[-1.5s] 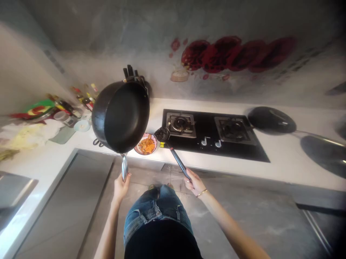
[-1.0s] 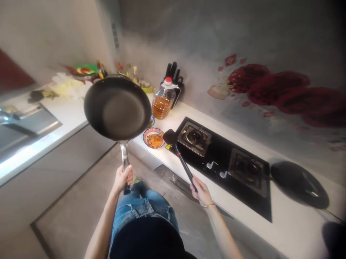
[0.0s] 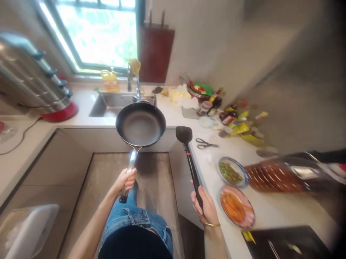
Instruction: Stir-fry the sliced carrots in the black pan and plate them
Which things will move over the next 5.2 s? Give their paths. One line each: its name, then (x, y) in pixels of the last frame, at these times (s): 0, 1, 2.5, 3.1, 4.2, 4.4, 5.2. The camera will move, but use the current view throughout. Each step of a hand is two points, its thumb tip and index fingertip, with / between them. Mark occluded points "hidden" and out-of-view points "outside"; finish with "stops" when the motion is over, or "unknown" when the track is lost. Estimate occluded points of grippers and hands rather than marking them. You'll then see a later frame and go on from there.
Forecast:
black frying pan: (141, 124) (116, 95) (137, 99) (139, 100) (121, 93) (117, 92) (120, 86)
black spatula: (190, 162) (143, 96) hidden hidden (134, 97) (136, 94) (143, 94)
left hand: (137, 169)/(131, 174) (105, 105)/(102, 108) (123, 106)/(121, 107) (126, 107)/(123, 107) (106, 102)/(103, 101) (103, 100)/(101, 98) (104, 89)/(99, 88)
right hand: (198, 186)/(189, 185) (144, 98)/(145, 99) (136, 105)/(134, 107) (141, 102)/(139, 105) (135, 97)/(134, 97) (135, 95)/(133, 95) (144, 95)/(143, 95)

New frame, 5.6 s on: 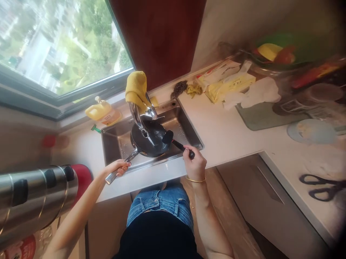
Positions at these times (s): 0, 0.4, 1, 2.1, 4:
black frying pan: (150, 138) (165, 134) (165, 136) (158, 139) (153, 137)
black spatula: (177, 144) (180, 146) (159, 150) hidden hidden
left hand: (130, 164)/(128, 164) (149, 159)/(145, 159) (143, 160)/(142, 158) (133, 155)/(135, 152) (131, 152)/(131, 150)
right hand: (187, 149)/(182, 147) (180, 147)/(179, 146) (159, 156)/(162, 154) (142, 156)/(143, 158) (132, 155)/(136, 159)

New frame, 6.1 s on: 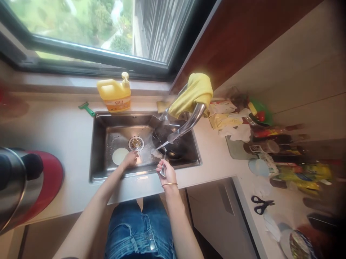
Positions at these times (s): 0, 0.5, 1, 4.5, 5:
black frying pan: (170, 142) (173, 139) (170, 141) (163, 144) (163, 144)
right hand: (161, 158)/(164, 162) (166, 158)/(167, 160) (158, 159)/(160, 162) (163, 143)/(163, 144) (161, 148)/(161, 147)

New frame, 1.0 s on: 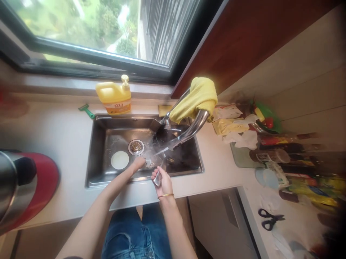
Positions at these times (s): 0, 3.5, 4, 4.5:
black frying pan: (171, 146) (163, 148) stops
small white bowl: (120, 160) (120, 160) (120, 160) (118, 152)
left hand: (149, 163)/(148, 158) (167, 144)/(167, 140) (119, 157)/(117, 156) (119, 151)/(114, 148)
right hand: (157, 166)/(158, 168) (163, 148)/(163, 149) (161, 153)/(161, 152) (159, 152)/(160, 152)

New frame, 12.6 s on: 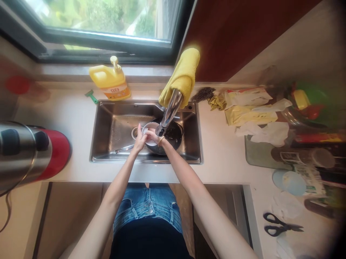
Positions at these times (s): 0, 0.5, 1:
small white bowl: (152, 135) (137, 131) (126, 129)
left hand: (147, 135)/(141, 123) (136, 135)/(128, 121) (120, 132)/(113, 130)

